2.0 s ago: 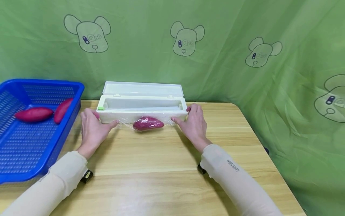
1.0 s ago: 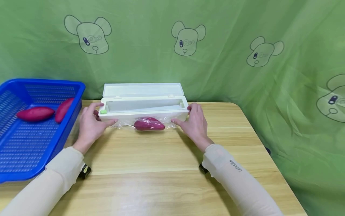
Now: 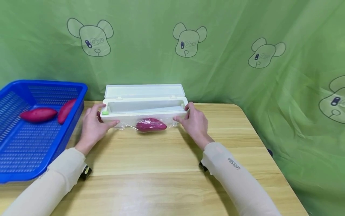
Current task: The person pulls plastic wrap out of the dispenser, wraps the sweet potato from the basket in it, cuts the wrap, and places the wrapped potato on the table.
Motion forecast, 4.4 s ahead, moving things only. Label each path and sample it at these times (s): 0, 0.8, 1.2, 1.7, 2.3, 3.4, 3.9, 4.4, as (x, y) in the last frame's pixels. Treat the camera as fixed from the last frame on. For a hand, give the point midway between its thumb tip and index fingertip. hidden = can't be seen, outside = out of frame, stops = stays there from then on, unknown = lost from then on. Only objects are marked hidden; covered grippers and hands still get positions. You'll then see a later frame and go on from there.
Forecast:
clear plastic wrap sheet: (148, 124) (148, 125) (145, 126) (126, 125) (125, 126) (148, 127) stops
green slide cutter: (106, 113) (106, 113) (106, 113) (104, 114) hidden (185, 109) (188, 107) hidden
right hand: (188, 114) (184, 116) (157, 111) (119, 112) (120, 114) (193, 108) (196, 108) (183, 118)

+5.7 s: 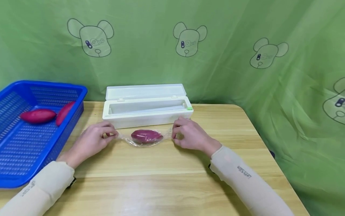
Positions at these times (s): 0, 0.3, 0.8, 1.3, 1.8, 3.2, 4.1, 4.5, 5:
left hand: (127, 136) (131, 139) (135, 141) (141, 148) (142, 142) stops
right hand: (182, 138) (180, 140) (175, 134) (173, 138) (174, 136) (171, 137) (171, 137) (172, 138) (175, 138)

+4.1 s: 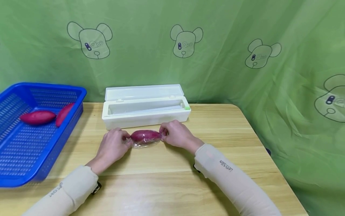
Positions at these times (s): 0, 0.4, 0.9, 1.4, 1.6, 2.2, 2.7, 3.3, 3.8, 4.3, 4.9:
left hand: (140, 141) (140, 139) (141, 140) (142, 141) (142, 140) (144, 144) (143, 143) (144, 141) (147, 142) stops
right hand: (170, 136) (171, 138) (173, 137) (173, 138) (176, 136) (180, 138) (170, 137) (166, 141) (165, 141) (165, 142) (167, 139)

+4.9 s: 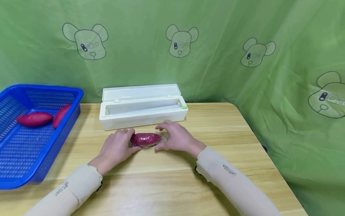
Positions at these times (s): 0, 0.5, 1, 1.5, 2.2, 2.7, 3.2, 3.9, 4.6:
left hand: (146, 143) (146, 143) (147, 143) (147, 144) (147, 144) (148, 143) (145, 140) (134, 142) (142, 134)
right hand: (164, 138) (182, 137) (182, 136) (172, 133) (168, 135) (165, 138) (166, 141) stops

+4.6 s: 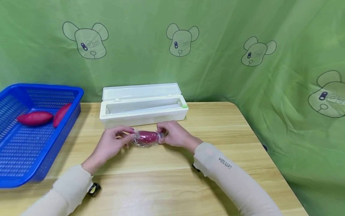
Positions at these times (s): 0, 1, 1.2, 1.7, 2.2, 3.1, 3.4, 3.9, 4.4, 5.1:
purple sweet potato: (147, 137) (147, 138) (146, 140) (149, 149) (150, 149) (154, 148) (173, 144) (236, 150) (232, 157) (236, 159)
clear plastic wrap sheet: (147, 139) (147, 139) (146, 140) (149, 150) (150, 149) (154, 149) (172, 145) (236, 152) (231, 159) (234, 160)
left hand: (143, 134) (147, 139) (146, 136) (147, 145) (146, 140) (150, 148) (166, 143) (217, 146) (230, 153) (231, 155)
right hand: (168, 140) (166, 139) (168, 137) (170, 145) (171, 142) (173, 149) (190, 147) (241, 156) (254, 165) (255, 167)

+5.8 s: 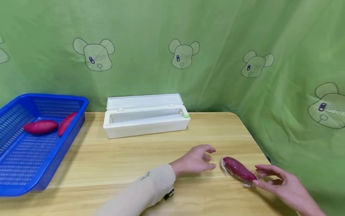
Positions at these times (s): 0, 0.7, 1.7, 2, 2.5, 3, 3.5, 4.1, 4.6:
clear plastic wrap on roll: (147, 119) (147, 119) (150, 120) (150, 120) (150, 118) (149, 115) (149, 111) stops
left hand: (223, 158) (136, 134) (135, 123) (134, 123) (133, 119) (132, 112) (130, 107) stops
right hand: (263, 172) (214, 138) (184, 118) (185, 118) (185, 116) (184, 110) (185, 105) stops

